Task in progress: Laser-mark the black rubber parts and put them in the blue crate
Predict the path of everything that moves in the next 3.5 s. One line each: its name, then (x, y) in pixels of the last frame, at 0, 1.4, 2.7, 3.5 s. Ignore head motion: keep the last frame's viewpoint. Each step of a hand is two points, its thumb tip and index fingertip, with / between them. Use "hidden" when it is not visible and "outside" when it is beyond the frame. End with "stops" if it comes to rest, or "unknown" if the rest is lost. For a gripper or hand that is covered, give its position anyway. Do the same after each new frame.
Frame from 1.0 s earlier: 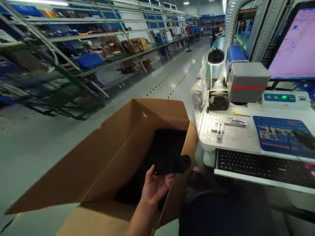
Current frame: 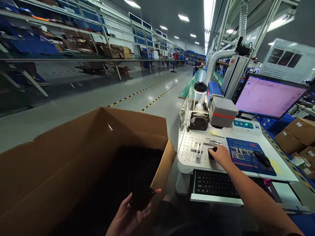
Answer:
black rubber part: (212, 153) (208, 147) stops
black rubber part: (142, 197) (148, 201) hidden (155, 195)
left hand: (137, 194)/(150, 188) (143, 200)/(153, 198) unknown
right hand: (210, 150)/(215, 151) (210, 153)/(213, 146) (211, 153)/(215, 147) (225, 196)/(222, 186)

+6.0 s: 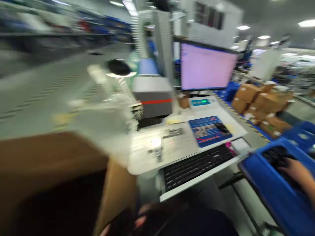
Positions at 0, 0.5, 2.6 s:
black rubber part: hidden outside (166, 142)

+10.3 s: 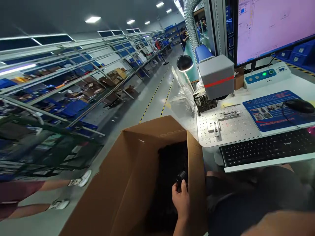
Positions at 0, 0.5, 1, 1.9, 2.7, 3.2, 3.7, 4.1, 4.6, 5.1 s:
black rubber part: (181, 178) (184, 173) (185, 173) (189, 173) hidden hidden (171, 173) (190, 175) (219, 158) (223, 121)
black rubber part: hidden hidden hidden hidden hidden hidden (163, 183) (175, 181) (191, 171) (191, 170)
left hand: (183, 180)/(180, 181) (188, 173)/(180, 175) (194, 172)/(183, 176) (199, 176)/(186, 177) unknown

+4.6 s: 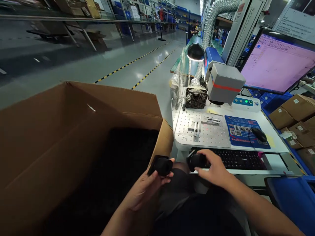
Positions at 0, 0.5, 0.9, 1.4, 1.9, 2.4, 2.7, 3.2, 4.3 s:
black rubber part: (196, 159) (206, 127) stops
left hand: (157, 169)/(167, 161) (155, 164)/(164, 157) (157, 163)/(165, 155) (157, 163)/(164, 155) (156, 163)/(163, 155) (157, 164)/(164, 156) (156, 164)/(162, 156) (161, 164)/(166, 156) (154, 163)/(163, 160)
right hand: (198, 167)/(197, 152) (204, 125)/(210, 124) (209, 130)/(207, 121) (203, 126)/(208, 120) (205, 129)/(207, 127) (204, 129)/(208, 127) (204, 129)/(207, 128) (217, 139)/(217, 134) (221, 147)/(218, 143)

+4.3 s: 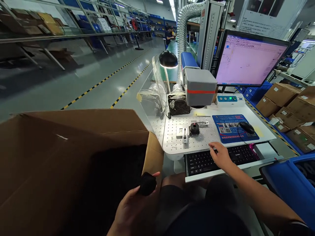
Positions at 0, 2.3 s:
black rubber part: (194, 128) outside
right hand: (211, 148)/(207, 145) outside

